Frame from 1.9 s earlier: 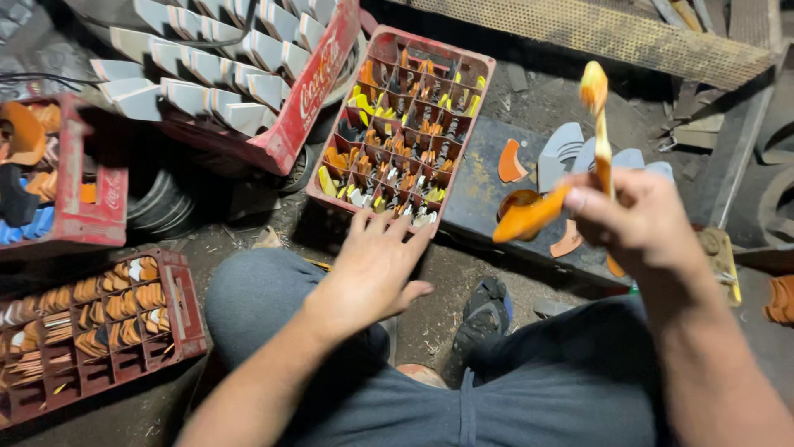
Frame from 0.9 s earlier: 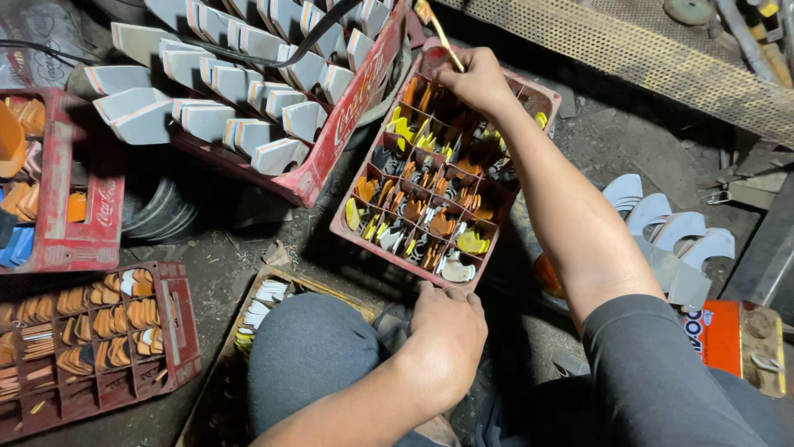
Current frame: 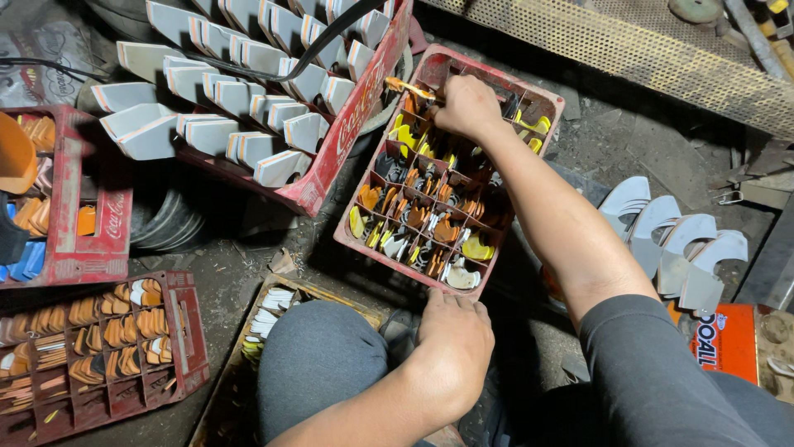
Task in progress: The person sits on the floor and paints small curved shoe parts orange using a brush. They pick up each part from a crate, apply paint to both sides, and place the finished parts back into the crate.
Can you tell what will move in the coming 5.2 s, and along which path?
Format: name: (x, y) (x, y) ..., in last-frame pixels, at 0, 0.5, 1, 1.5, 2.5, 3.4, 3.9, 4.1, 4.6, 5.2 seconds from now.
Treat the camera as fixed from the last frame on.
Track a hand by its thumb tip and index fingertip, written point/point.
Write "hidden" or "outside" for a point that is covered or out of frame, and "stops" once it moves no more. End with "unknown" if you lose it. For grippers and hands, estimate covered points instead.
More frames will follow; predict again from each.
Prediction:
glue-coated toothbrush: (422, 93) (516, 61) outside outside (634, 339) (614, 332) (694, 415) (720, 421) (652, 304) (607, 276)
curved peach and orange shoe part: (565, 212) (565, 212) (582, 218) (575, 242) (551, 324) (528, 333) outside outside (531, 333) (516, 345)
left hand: (465, 357)/(467, 305) (474, 337)/(477, 311) (579, 220)/(584, 181) (577, 201)/(570, 161) (550, 326)/(518, 265) (524, 325)/(546, 298) outside outside/(593, 441) (532, 371)/(521, 348) (517, 376)/(502, 351)
right hand: (434, 113)/(451, 107) (508, 91)/(515, 88) outside outside (585, 366)/(580, 349) (572, 355)/(568, 339) outside outside/(637, 425) (673, 325)/(671, 302) (632, 286)/(630, 280)

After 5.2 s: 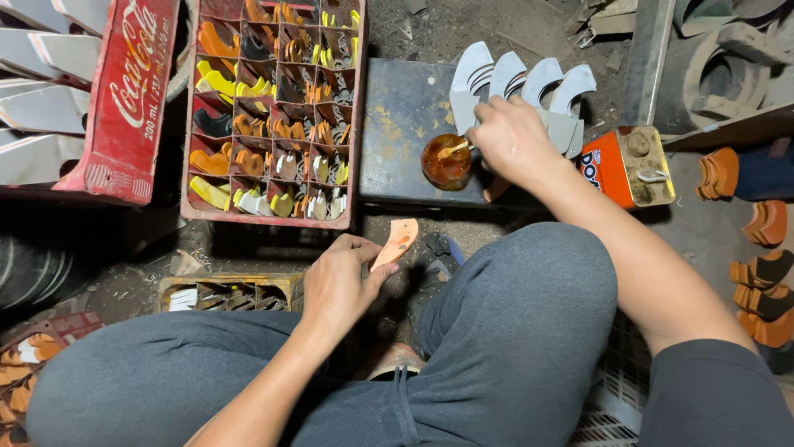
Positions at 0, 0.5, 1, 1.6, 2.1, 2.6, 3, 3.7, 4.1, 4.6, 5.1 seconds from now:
glue-coated toothbrush: (464, 147) (497, 126) (504, 139) (523, 127) (496, 144) (692, 51) (518, 170) (484, 178) (470, 190) (457, 188) (459, 187)
curved peach and orange shoe part: (397, 242) (402, 240) (399, 223) (389, 207) (390, 200) (413, 157) (423, 164) (399, 169) (391, 174) (391, 185) (389, 191)
left hand: (394, 268)/(380, 252) (400, 265)/(386, 245) (396, 251)/(383, 230) (387, 239)/(372, 220) (382, 232)/(366, 212) (398, 195)/(386, 171) (406, 201)/(393, 179) (387, 210)/(370, 187) (379, 215)/(363, 190) (376, 222)/(364, 198) (369, 217)/(361, 197)
right hand: (487, 147)/(483, 142) (529, 148)/(519, 127) (528, 155)/(521, 143) (537, 151)/(536, 138) (510, 161)/(510, 148) (699, 97)/(702, 64) (547, 192)/(541, 168) (498, 207)/(495, 188) (490, 207)/(487, 190) (481, 208)/(477, 189) (485, 204)/(482, 183)

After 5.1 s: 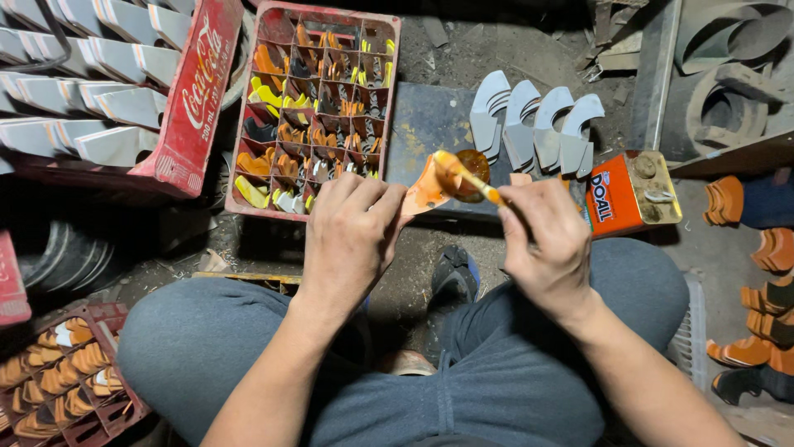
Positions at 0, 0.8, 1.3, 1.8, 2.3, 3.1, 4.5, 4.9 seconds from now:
glue-coated toothbrush: (485, 190) (474, 198) (487, 189) (454, 213) (491, 179) (486, 183) (481, 187) (473, 176)
curved peach and orange shoe part: (426, 189) (415, 175) (415, 174) (420, 173) (418, 177) (423, 189) (409, 171) (410, 176)
left hand: (407, 211)/(402, 193) (396, 208)/(389, 182) (396, 210)/(388, 183) (398, 211)/(390, 184) (398, 213)/(390, 187) (392, 214)/(392, 190) (389, 197)/(422, 215) (392, 199)/(423, 212)
right hand: (508, 206)/(507, 186) (499, 213)/(496, 197) (504, 209)/(502, 191) (488, 219)/(487, 202) (503, 205)/(503, 188) (503, 202)/(503, 186) (503, 203)/(509, 188) (489, 197)/(492, 183)

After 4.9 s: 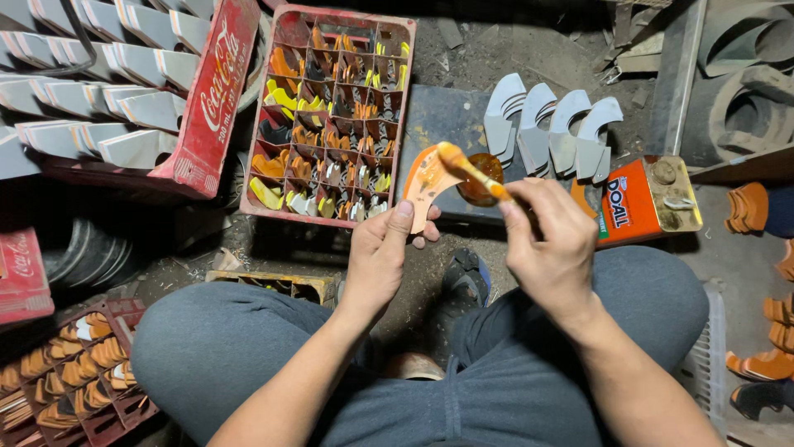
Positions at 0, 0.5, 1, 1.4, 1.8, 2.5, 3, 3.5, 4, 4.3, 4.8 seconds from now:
glue-coated toothbrush: (490, 184) (456, 211) (485, 183) (490, 180) (476, 190) (474, 192) (454, 207) (479, 188) (468, 194) (466, 195) (482, 179)
curved peach and orange shoe part: (426, 181) (417, 176) (412, 177) (412, 175) (414, 178) (412, 177) (416, 180) (409, 176) (401, 176) (401, 175) (415, 177)
left hand: (407, 205)/(437, 217) (398, 202)/(428, 209) (395, 204)/(426, 209) (394, 204)/(425, 210) (399, 206)/(429, 212) (397, 205)/(426, 212) (401, 206)/(427, 222) (391, 202)/(420, 208) (387, 201)/(418, 208) (386, 201)/(417, 208) (393, 205)/(422, 212)
right hand: (506, 205)/(509, 191) (488, 220)/(490, 206) (496, 210)/(498, 196) (502, 205)/(505, 191) (492, 209)/(494, 196) (489, 213)/(493, 199) (477, 224)/(478, 208) (488, 213)/(492, 199) (492, 213)/(495, 201) (493, 212)/(498, 199) (495, 207)/(499, 194)

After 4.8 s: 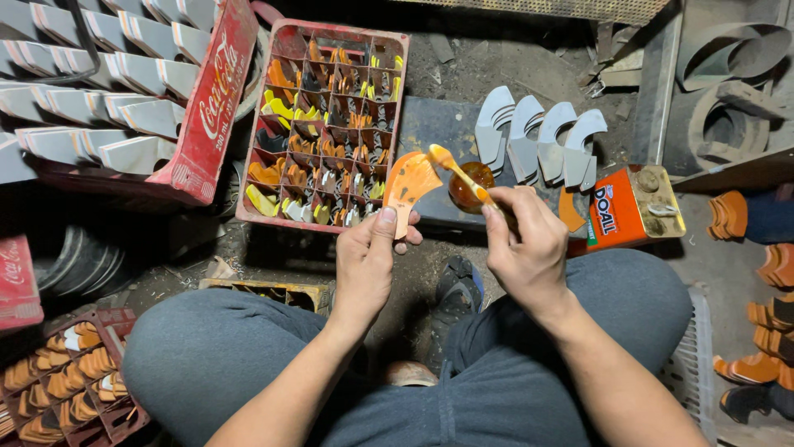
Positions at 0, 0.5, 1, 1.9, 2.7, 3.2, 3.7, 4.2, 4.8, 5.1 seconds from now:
glue-coated toothbrush: (473, 185) (452, 207) (573, 161) (453, 187) (472, 215) (425, 196) (406, 212) (417, 197) (402, 214) (402, 212)
curved peach and orange shoe part: (408, 184) (408, 186) (419, 190) (396, 174) (424, 244) (365, 197) (364, 191) (359, 192) (366, 195) (365, 195)
left hand: (388, 211)/(416, 218) (389, 212)/(416, 222) (398, 216)/(424, 224) (393, 211)/(424, 188) (413, 256)/(426, 222) (361, 221)/(347, 186) (360, 219)/(343, 182) stops
right hand: (486, 212)/(489, 199) (479, 222)/(481, 209) (585, 182)/(595, 176) (426, 213)/(424, 211) (465, 246)/(461, 248) (442, 212)/(435, 225) (424, 222)/(428, 228) (431, 215)/(434, 221) (423, 221)/(430, 227) (423, 220)/(428, 226)

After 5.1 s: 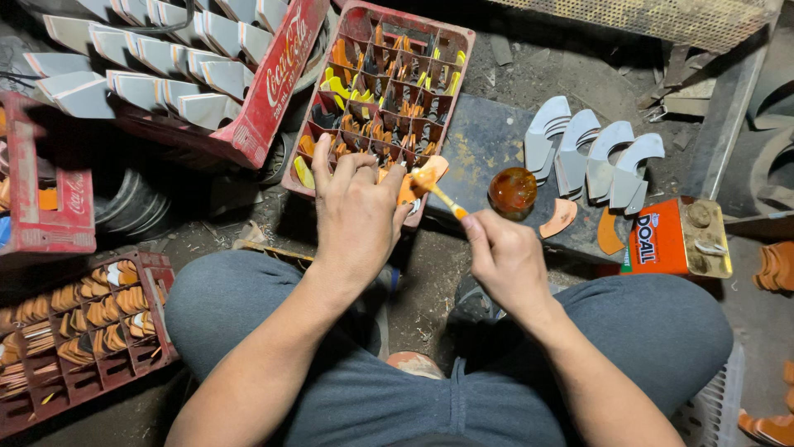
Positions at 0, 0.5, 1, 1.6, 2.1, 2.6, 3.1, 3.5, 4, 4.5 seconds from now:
glue-coated toothbrush: (452, 205) (463, 196) (487, 181) (469, 196) (488, 187) (564, 151) (483, 209) (497, 192) (473, 228) (496, 197)
curved peach and orange shoe part: (419, 181) (412, 186) (419, 182) (416, 189) (421, 186) (430, 187) (443, 208) (443, 215) (437, 212) (436, 217)
left hand: (406, 205)/(400, 165) (401, 206)/(400, 166) (400, 206)/(401, 166) (404, 209)/(403, 172) (401, 208)/(404, 170) (414, 214)/(412, 176) (421, 218)/(459, 219) (416, 227)/(458, 239) (411, 221)/(453, 230) (411, 224)/(456, 228)
right hand: (472, 215)/(474, 222) (480, 209)/(481, 216) (497, 203)/(497, 210) (486, 210)/(490, 217) (498, 204)/(500, 210) (564, 172)/(573, 178) (506, 220)/(503, 222) (515, 213)/(512, 216) (502, 228)/(498, 229) (515, 217)/(514, 217)

